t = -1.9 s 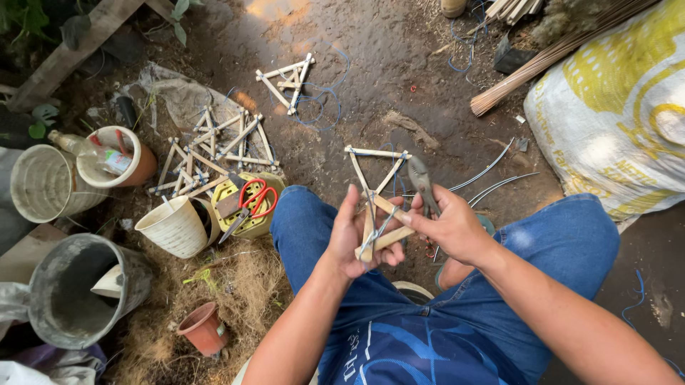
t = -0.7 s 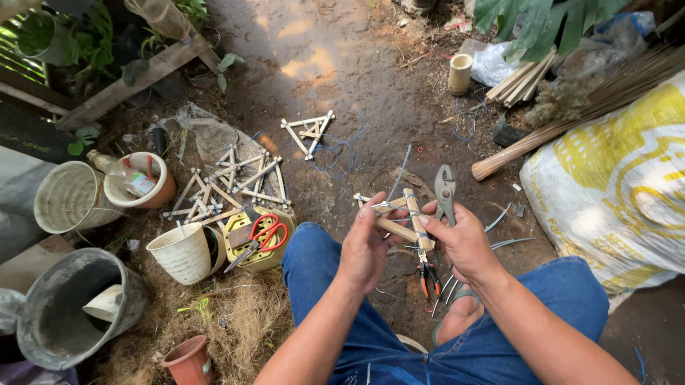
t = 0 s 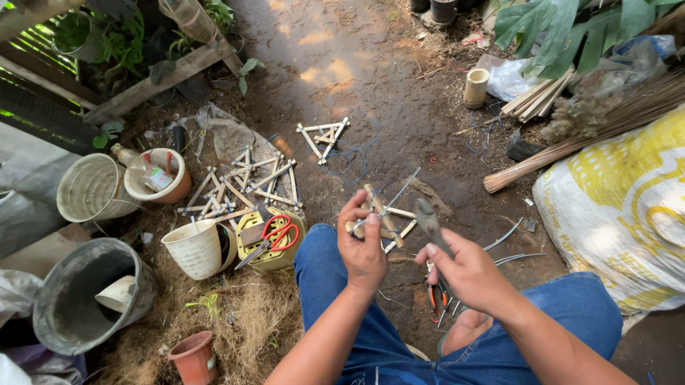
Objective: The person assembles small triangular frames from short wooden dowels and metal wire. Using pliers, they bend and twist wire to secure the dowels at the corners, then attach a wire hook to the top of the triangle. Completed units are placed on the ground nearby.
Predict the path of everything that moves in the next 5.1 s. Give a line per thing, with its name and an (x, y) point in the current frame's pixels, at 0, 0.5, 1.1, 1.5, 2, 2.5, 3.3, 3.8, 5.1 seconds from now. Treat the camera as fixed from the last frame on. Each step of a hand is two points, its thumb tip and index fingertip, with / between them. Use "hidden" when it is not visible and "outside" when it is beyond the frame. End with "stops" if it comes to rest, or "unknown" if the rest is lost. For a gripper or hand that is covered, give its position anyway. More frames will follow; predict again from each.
grey metal slip-joint pliers: (430, 227) (428, 247) (467, 207) outside outside (615, 13) (572, 97) (580, 117) (541, 200)
small wooden triangle with wire hook: (375, 216) (375, 225) (431, 219) (533, 9) outside (526, 48) (477, 77) (482, 87) (481, 158)
thin dowel triangle with blue string: (396, 226) (401, 226) (389, 216) (428, 303) (463, 263) (442, 222) (416, 289) (402, 192) (390, 239)
left hand: (374, 216)/(369, 212) (399, 240)/(387, 229) (390, 190)/(417, 185) outside outside (532, 21)/(510, 9) (488, 115)/(497, 87) (503, 126)/(435, 63) (495, 210)/(433, 121)
right hand: (427, 249)/(418, 247) (426, 266)/(422, 230) (502, 218)/(463, 186) outside outside (675, 19)/outside (615, 117)/(573, 69) (604, 132)/(568, 93) (557, 209)/(550, 203)

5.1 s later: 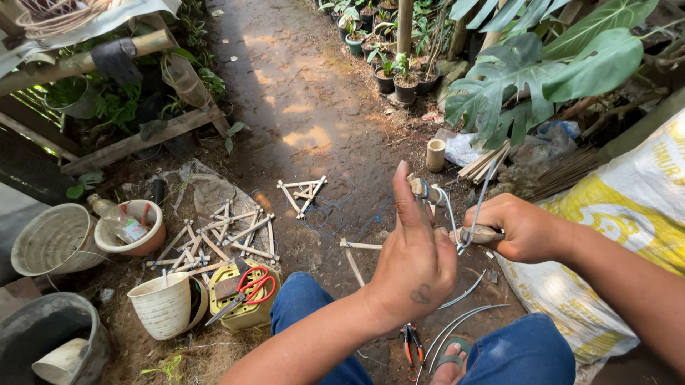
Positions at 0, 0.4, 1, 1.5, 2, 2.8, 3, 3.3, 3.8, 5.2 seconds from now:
grey metal slip-joint pliers: (479, 234) (462, 224) (467, 213) (458, 214) (460, 163) (516, 160) (483, 156) (486, 100) (542, 45) (458, 177)
small wooden triangle with wire hook: (426, 195) (400, 187) (399, 193) (400, 195) (425, 202) (426, 225) (434, 221) (457, 199) (475, 173) (456, 254)
thin dowel triangle with blue string: (362, 260) (341, 279) (371, 339) (378, 290) (386, 290) (393, 319) (392, 296) (406, 284) (420, 336) (408, 312)
left hand: (440, 235)/(390, 168) (410, 222)/(365, 162) (414, 229)/(368, 169) (396, 191)/(401, 172) (412, 186)/(429, 174) (399, 188)/(419, 198) (391, 164)/(418, 195) (432, 215)/(441, 176) (449, 186)/(453, 148) (422, 250)/(426, 223)
right hand: (492, 241)/(486, 236) (472, 235)/(450, 218) (476, 225)/(473, 220) (475, 225)/(457, 212) (447, 181)/(428, 165) (479, 192)/(470, 178) (469, 183)/(472, 177) (470, 147)/(471, 140) (493, 97)/(507, 86) (454, 211)/(451, 202)

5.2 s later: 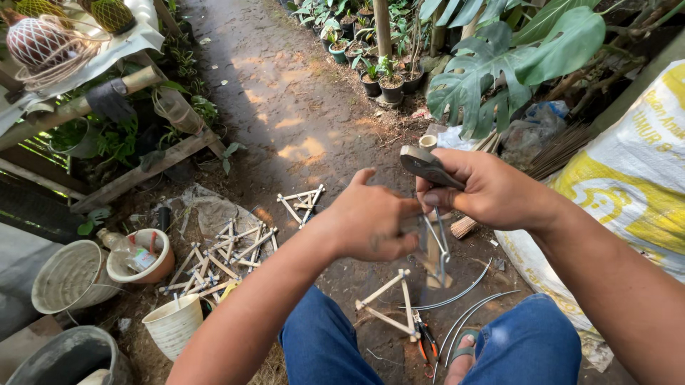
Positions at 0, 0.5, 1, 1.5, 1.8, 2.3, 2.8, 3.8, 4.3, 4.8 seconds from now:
grey metal slip-joint pliers: (430, 169) (425, 174) (441, 155) (531, 122) (524, 144) (502, 156) (481, 186) (425, 242) (486, 250) (484, 225)
small wooden triangle with wire hook: (435, 244) (431, 253) (411, 350) (389, 212) (389, 212) (382, 229) (399, 254) (400, 273) (391, 255) (410, 260)
thin dowel triangle with blue string: (393, 306) (386, 340) (378, 332) (378, 244) (378, 244) (378, 244) (378, 244) (378, 244) (400, 304) (401, 314)
left hand: (407, 244)/(410, 217) (432, 233)/(425, 224) (419, 293)/(418, 283) (355, 232)/(350, 225) (373, 228)/(367, 221) (368, 240)/(371, 233) (367, 263)/(378, 259) (378, 287)/(381, 284) (370, 273)/(371, 269) (392, 266)/(393, 263)
right hand: (430, 203)/(426, 194) (435, 201)/(419, 192) (427, 182)/(425, 175) (511, 141)/(507, 137) (506, 154)/(497, 139) (490, 186)/(472, 163) (457, 211)/(450, 204) (411, 260)/(409, 252) (457, 262)/(460, 250) (463, 247)/(457, 247)

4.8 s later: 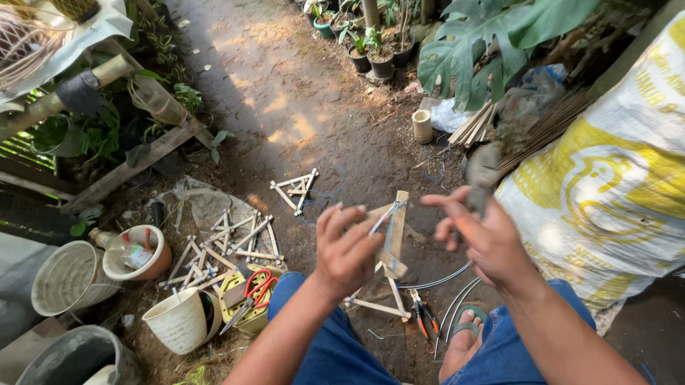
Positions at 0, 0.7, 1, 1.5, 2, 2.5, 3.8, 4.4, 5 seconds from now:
grey metal slip-joint pliers: (481, 182) (406, 172) (376, 189) (356, 208) (417, 213) (404, 202) (389, 206) (409, 198) (405, 229)
small wooden triangle with wire hook: (385, 235) (401, 230) (413, 252) (415, 272) (386, 244) (382, 245) (364, 249) (344, 237) (342, 242)
thin dowel triangle with blue string: (383, 294) (384, 296) (389, 291) (388, 288) (387, 285) (382, 271) (361, 273) (364, 279) (369, 272)
left hand: (380, 236)/(380, 233) (382, 260)/(383, 232) (401, 254)/(395, 211) (398, 271)/(401, 258) (384, 246)/(385, 243) (400, 268)/(387, 228) (379, 278)/(354, 240) (364, 234)/(361, 236) (371, 249)/(359, 227)
right hand: (458, 209)/(452, 208) (393, 199)/(402, 192) (390, 224)/(389, 204) (366, 233)/(361, 225) (402, 242)/(404, 232) (398, 241)/(398, 227) (388, 243)/(387, 233) (402, 220)/(397, 216) (413, 246)/(395, 216)

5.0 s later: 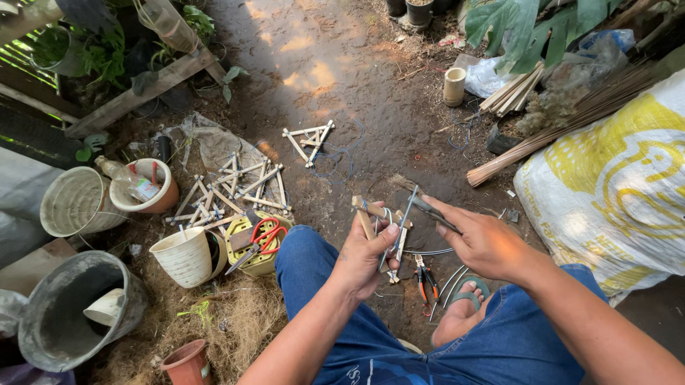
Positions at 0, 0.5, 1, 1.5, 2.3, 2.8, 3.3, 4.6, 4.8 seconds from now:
grey metal slip-joint pliers: (433, 213) (435, 219) (431, 212) (421, 205) (433, 265) (439, 255) (448, 253) (457, 231) (475, 210)
small wooden triangle with wire hook: (377, 219) (380, 232) (378, 236) (374, 241) (367, 227) (375, 233) (373, 239) (382, 224) (365, 189)
thin dowel triangle with blue string: (396, 255) (393, 264) hidden hidden (386, 254) (383, 261) (369, 245) (355, 260) (384, 273)
left hand: (395, 228)/(381, 203) (406, 241)/(387, 215) (404, 238)/(378, 216) (396, 237)/(375, 223) (389, 250)/(378, 212) (396, 252)/(386, 219) (406, 255)/(384, 225) (405, 227)/(393, 206) (378, 188)/(368, 164)
right hand: (439, 231)/(425, 197) (448, 233)/(441, 224) (449, 222)/(436, 210) (433, 209)/(427, 198) (444, 282)/(408, 276) (448, 276)/(430, 281) (453, 272)/(444, 276) (461, 237)/(446, 223) (466, 226)/(450, 205)

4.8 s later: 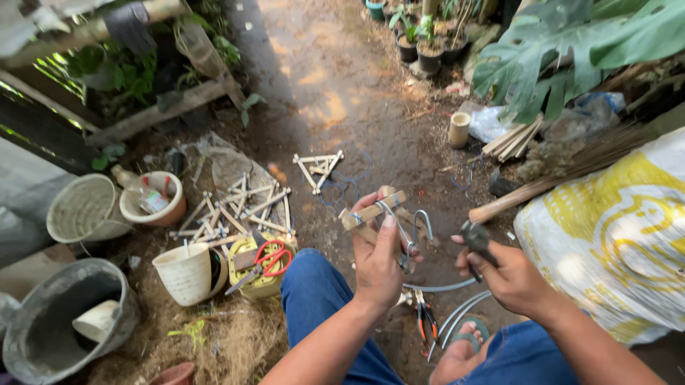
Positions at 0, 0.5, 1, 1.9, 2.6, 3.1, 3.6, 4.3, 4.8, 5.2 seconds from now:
grey metal slip-joint pliers: (477, 244) (489, 141) outside (631, 15) (546, 129) (512, 130) (515, 135) (504, 139) (480, 136) (485, 134)
small wooden triangle with wire hook: (378, 216) (448, 208) (531, 134) (543, 88) (474, 110) (467, 143) (470, 153) (463, 146) (456, 144) (459, 137)
thin dowel triangle with blue string: (392, 297) (398, 309) (452, 331) (436, 290) (410, 269) (404, 259) (418, 305) (405, 269) (405, 273) (416, 292)
left hand: (391, 216)/(382, 194) (436, 205)/(457, 191) (426, 81)/(421, 60) (541, 116)/(556, 87) (453, 104)/(474, 80) (446, 131)/(467, 126) (434, 133)/(467, 132) (453, 137)/(468, 135) (448, 131)/(458, 140) (447, 137)/(458, 143)
right hand: (469, 259)/(454, 238) (472, 196)/(458, 165) (554, 56)/(560, 73) (578, 74)/(564, 68) (552, 153)/(504, 132) (542, 176)/(518, 133) (512, 172)/(495, 104) (512, 172)/(496, 110) (484, 157)/(489, 158) (491, 155)/(491, 150)

